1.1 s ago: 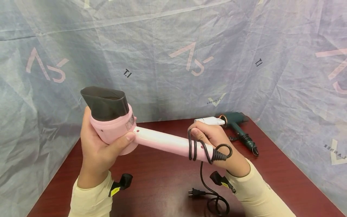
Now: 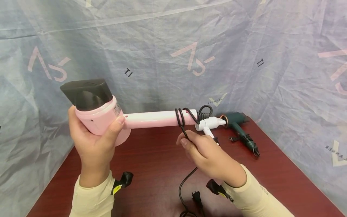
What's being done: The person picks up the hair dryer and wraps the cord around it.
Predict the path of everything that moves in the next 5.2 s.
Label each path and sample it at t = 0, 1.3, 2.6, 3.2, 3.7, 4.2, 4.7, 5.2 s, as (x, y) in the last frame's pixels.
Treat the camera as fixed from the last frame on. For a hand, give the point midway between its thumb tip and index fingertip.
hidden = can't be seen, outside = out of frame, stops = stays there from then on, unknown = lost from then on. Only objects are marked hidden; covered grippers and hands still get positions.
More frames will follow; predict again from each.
pink hair dryer with black nozzle and cord: (129, 121) (123, 117) (149, 138) (147, 144) (144, 140) (141, 131) (137, 126) (132, 123)
left hand: (108, 109) (100, 105) (136, 119) (132, 124) (129, 120) (123, 115) (118, 111) (112, 109)
right hand: (180, 144) (180, 160) (203, 137) (200, 138) (192, 140) (191, 142) (183, 139) (181, 141)

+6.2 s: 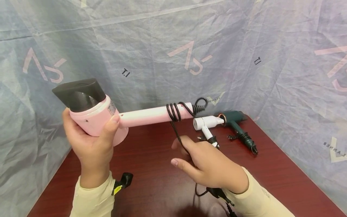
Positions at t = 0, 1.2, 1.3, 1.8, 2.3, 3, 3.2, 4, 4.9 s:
pink hair dryer with black nozzle and cord: (124, 119) (145, 130) (146, 131) (148, 139) (148, 147) (142, 134) (138, 130) (129, 122) hidden
left hand: (100, 108) (127, 113) (128, 114) (131, 122) (133, 126) (122, 117) (116, 113) (107, 109) unknown
right hand: (174, 156) (189, 145) (189, 144) (191, 141) (189, 147) (184, 142) (184, 144) (178, 149) unknown

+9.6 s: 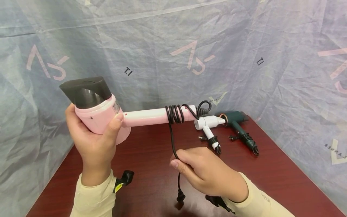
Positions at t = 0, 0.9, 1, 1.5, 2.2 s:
pink hair dryer with black nozzle and cord: (128, 119) (136, 118) (138, 119) (155, 135) (154, 151)
left hand: (104, 106) (114, 106) (117, 107) (137, 118) (142, 129)
right hand: (179, 168) (185, 155) (187, 152) (199, 140) (201, 140)

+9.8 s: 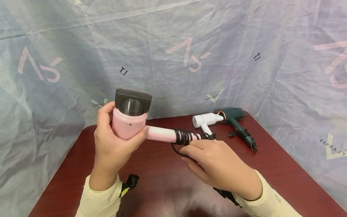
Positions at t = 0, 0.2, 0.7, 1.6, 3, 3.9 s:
pink hair dryer with black nozzle and cord: (151, 133) (151, 133) (153, 138) (155, 156) (165, 138) hidden
left hand: (133, 116) (134, 117) (137, 120) (146, 136) (155, 134) unknown
right hand: (185, 157) (186, 159) (183, 158) (183, 163) (174, 157) unknown

